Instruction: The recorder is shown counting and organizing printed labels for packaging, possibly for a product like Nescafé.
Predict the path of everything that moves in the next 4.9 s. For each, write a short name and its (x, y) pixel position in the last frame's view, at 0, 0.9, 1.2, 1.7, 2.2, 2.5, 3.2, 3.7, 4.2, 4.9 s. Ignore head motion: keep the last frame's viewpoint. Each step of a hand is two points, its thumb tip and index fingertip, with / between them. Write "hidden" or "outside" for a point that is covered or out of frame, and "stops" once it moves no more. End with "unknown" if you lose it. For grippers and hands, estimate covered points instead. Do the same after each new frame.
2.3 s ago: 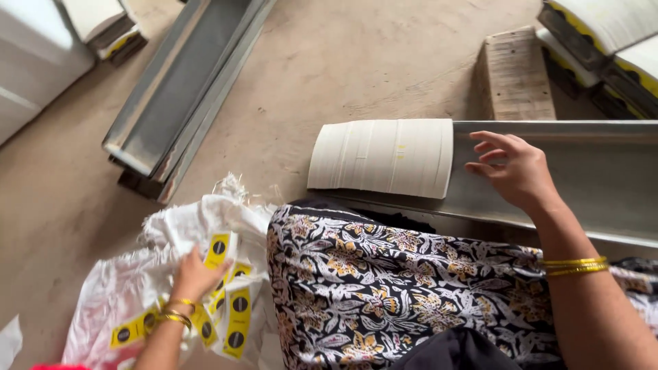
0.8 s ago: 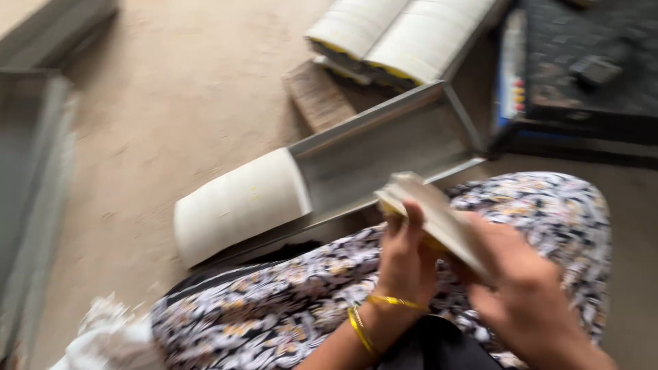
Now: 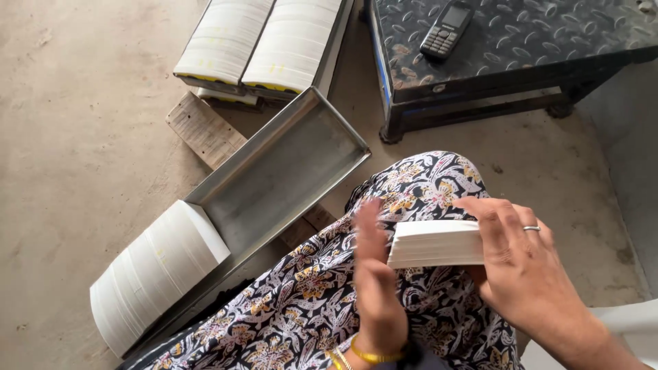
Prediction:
stack of yellow printed labels: (444, 244) (465, 231) (469, 234) (456, 221) (457, 214) (459, 215) (477, 217) (443, 211) (246, 207) (209, 209)
left hand: (378, 263)/(383, 208) (446, 246)/(491, 187) (444, 246)/(491, 194) (444, 236)/(458, 193) (403, 231)/(398, 184) (392, 228)/(387, 179) (481, 181)/(460, 170) (412, 228)/(424, 191) (170, 239)/(153, 213) (228, 248)/(196, 219)
right hand: (494, 267)/(463, 204) (597, 219)/(543, 159) (514, 259)/(529, 167) (454, 231)/(461, 180) (477, 236)/(461, 180) (467, 234)/(464, 182) (460, 231)/(492, 199) (457, 233)/(474, 191) (245, 214)/(266, 192) (214, 201)/(212, 183)

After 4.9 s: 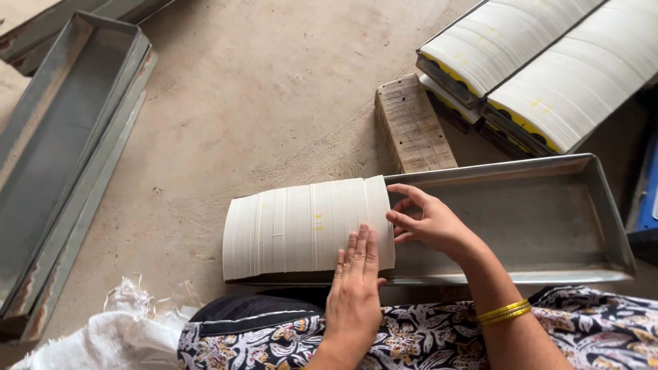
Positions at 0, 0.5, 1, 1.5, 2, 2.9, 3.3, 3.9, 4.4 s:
left hand: (379, 276)/(369, 228) (357, 265)/(360, 224) (368, 272)/(388, 227) (368, 271)/(393, 232) (382, 271)/(406, 236) (402, 255)/(378, 204) (405, 230)/(396, 192) outside (260, 279)/(247, 268)
right hand: (389, 216)/(388, 190) (387, 235)/(380, 184) (389, 234)/(384, 184) (392, 236)/(387, 186) (393, 233)/(388, 185) (390, 237)/(390, 189) (392, 236)/(392, 197) (388, 241)/(382, 208) (398, 240)/(392, 210)

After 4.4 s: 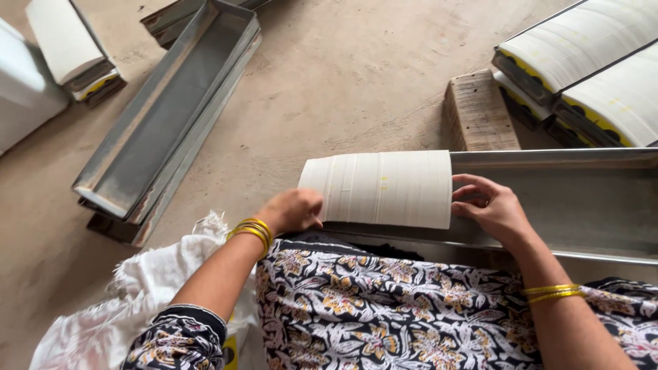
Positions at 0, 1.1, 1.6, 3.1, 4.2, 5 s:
stack of yellow printed labels: hidden hidden hidden (222, 333) outside outside
left hand: (320, 222)/(311, 210) (295, 198)/(299, 188) (255, 222)/(257, 216) (237, 344)/(216, 318) outside outside
right hand: (453, 208)/(451, 181) (452, 203)/(452, 176) (452, 206)/(449, 175) (456, 203)/(457, 180) outside outside

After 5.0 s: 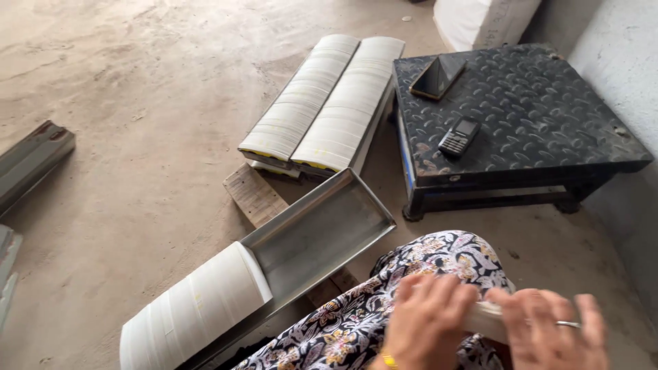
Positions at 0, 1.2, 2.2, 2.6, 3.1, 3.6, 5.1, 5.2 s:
stack of yellow printed labels: (485, 319) hidden (477, 310) (475, 309) (471, 303) hidden (460, 294) (463, 295)
left hand: (459, 313)/(471, 293) (506, 301)/(483, 247) (453, 274)/(448, 249) (492, 330)/(467, 254) (412, 308)/(410, 256) (506, 279)/(476, 228) (403, 265)/(418, 232) (401, 262)/(416, 231)
right hand: (497, 318)/(500, 290) (477, 307)/(486, 287) (478, 332)/(494, 275) (470, 330)/(480, 281) (478, 325)/(486, 277) (474, 308)/(479, 276) (460, 313)/(469, 271) (461, 312)/(471, 270)

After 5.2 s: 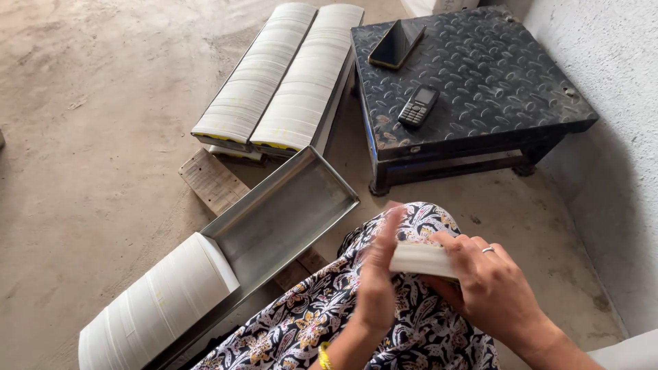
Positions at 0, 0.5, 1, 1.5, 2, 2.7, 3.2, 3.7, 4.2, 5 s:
stack of yellow printed labels: (429, 260) (429, 257) (461, 252) (453, 256) (429, 231) (425, 234) (447, 233) (425, 236) (290, 218) (223, 234)
left hand: (367, 234)/(383, 202) (418, 241)/(407, 192) (477, 276)/(457, 201) (423, 258)/(441, 230) (385, 210)/(385, 178) (363, 233)/(371, 195) (462, 205)/(430, 201) (406, 257)/(413, 222) (225, 221)/(226, 181) (242, 261)/(204, 232)
right hand: (427, 277)/(436, 236) (435, 275)/(440, 240) (575, 245)/(503, 207) (470, 274)/(470, 220) (437, 245)/(442, 196) (434, 250)/(438, 213) (433, 249)/(452, 212) (429, 254)/(446, 220) (290, 226)/(310, 215) (223, 220)/(224, 208)

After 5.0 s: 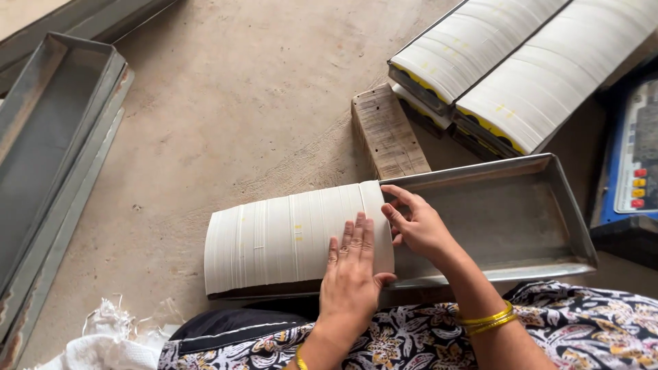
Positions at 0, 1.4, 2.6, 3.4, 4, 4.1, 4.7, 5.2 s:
left hand: (393, 276)/(363, 219) (375, 277)/(375, 222) (387, 254)/(359, 201) (344, 230)/(330, 198) outside outside outside outside
right hand: (382, 209)/(382, 189) (386, 240)/(378, 188) (379, 238)/(378, 199) (384, 238)/(381, 214) (402, 224)/(402, 202) (406, 224)/(407, 202) (405, 230)/(408, 209) (399, 234)/(402, 212)

